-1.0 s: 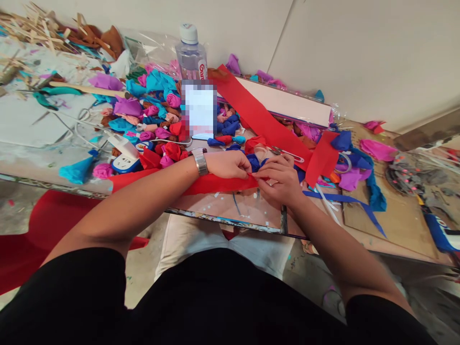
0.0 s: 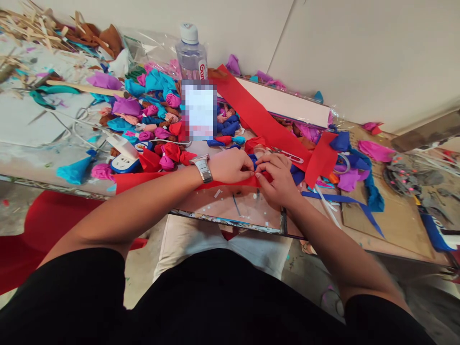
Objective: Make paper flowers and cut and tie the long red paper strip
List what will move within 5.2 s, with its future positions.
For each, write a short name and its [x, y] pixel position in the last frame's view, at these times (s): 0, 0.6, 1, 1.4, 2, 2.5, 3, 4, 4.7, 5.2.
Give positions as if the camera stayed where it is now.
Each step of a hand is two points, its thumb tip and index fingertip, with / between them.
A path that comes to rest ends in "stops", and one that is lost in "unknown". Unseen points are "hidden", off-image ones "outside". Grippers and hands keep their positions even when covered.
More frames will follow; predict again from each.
long narrow red paper strip: [214, 184] [246, 181] [250, 180] [252, 178] [251, 181] [252, 180] [252, 180] [235, 179] [232, 183] [232, 184]
left hand: [251, 174]/[247, 180] [252, 173]/[249, 178] [253, 173]/[249, 178] [250, 174]/[246, 177] [252, 173]/[249, 178] [254, 172]/[250, 177] [253, 173]/[250, 179] [242, 169]/[242, 177] [248, 177]/[246, 180] [249, 178]/[245, 180]

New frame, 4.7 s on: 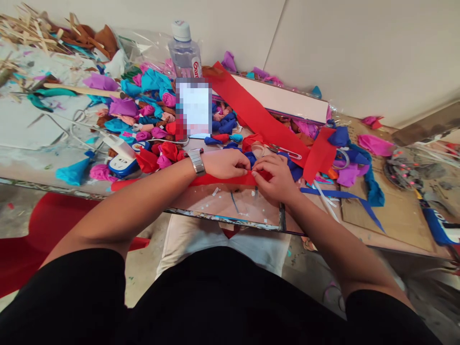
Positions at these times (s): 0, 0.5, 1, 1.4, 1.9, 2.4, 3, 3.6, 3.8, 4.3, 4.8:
long narrow red paper strip: [230, 181] [230, 182] [226, 182] [225, 182] [225, 179] [224, 180] [226, 180] [246, 177] [251, 176] stops
left hand: [246, 174]/[244, 177] [247, 175]/[243, 178] [248, 176]/[243, 179] [244, 176]/[241, 180] [240, 173]/[242, 178] [248, 174]/[243, 177] [250, 173]/[244, 176] stops

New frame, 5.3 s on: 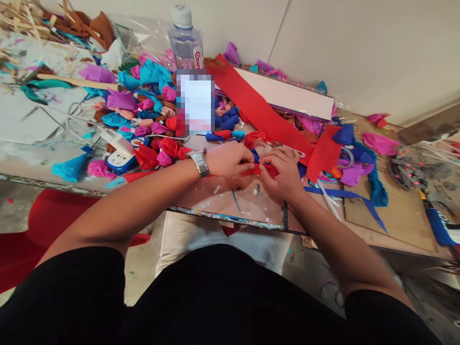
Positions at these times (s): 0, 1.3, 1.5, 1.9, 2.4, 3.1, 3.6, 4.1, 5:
long narrow red paper strip: [252, 172] [233, 177] [233, 176] [236, 176] [253, 171] [255, 171] [256, 171] [254, 170] [247, 172]
left hand: [253, 167]/[243, 172] [244, 169]/[246, 176] [252, 168]/[245, 174] [253, 168]/[242, 173] [255, 167]/[248, 172] [255, 166]/[251, 168] [256, 167]/[250, 170] [250, 167]/[249, 173] [251, 172]/[244, 177]

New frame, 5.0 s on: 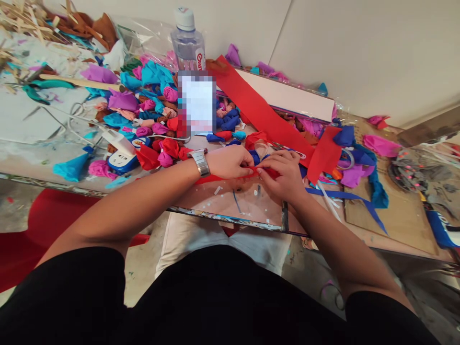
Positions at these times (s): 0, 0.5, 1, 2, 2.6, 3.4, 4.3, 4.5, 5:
long narrow red paper strip: [248, 172] [233, 177] [236, 175] [254, 173] stops
left hand: [252, 173]/[245, 177] [255, 174]/[248, 179] [255, 169]/[251, 178] [254, 171]/[250, 174] [257, 168]/[252, 170] [257, 171]/[251, 174] stops

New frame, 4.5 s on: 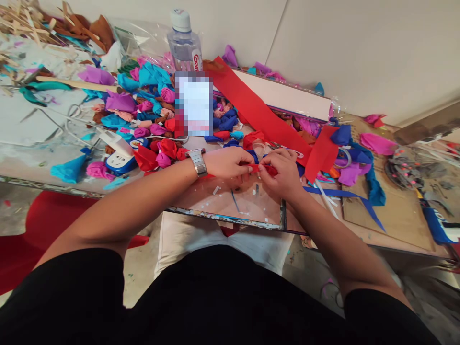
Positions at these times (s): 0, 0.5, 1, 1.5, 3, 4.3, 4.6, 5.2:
left hand: [254, 172]/[249, 178] [253, 169]/[249, 176] [245, 171]/[249, 177] [247, 170]/[246, 177] [240, 156]/[233, 164] [247, 165]/[247, 172] [247, 167]/[246, 174] [247, 172]/[245, 178]
right hand: [260, 166]/[260, 169] [258, 166]/[257, 169] [260, 166]/[259, 169] [256, 168]/[254, 163] [274, 152]/[271, 155] [259, 168]/[260, 167] [263, 164]/[256, 157] [255, 169]/[253, 169]

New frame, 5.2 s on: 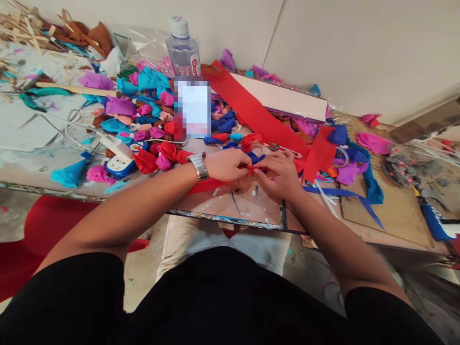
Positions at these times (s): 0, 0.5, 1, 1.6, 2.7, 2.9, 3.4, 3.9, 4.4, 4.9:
long narrow red paper strip: [250, 169] [250, 168] [251, 162] [248, 152] [239, 146] [242, 150] [193, 151] stops
left hand: [247, 173]/[245, 179] [242, 166]/[241, 170] [240, 159]/[240, 162] [241, 151]/[237, 154] [228, 140]/[225, 148] [235, 147]/[231, 151] [251, 168]/[244, 171] [251, 171]/[246, 178] [251, 170]/[247, 176] [252, 167]/[245, 173]
right hand: [254, 170]/[253, 170] [255, 170]/[254, 171] [262, 164]/[262, 166] [270, 157]/[271, 159] [273, 154]/[273, 156] [267, 158]/[268, 160] [256, 169]/[255, 169] stops

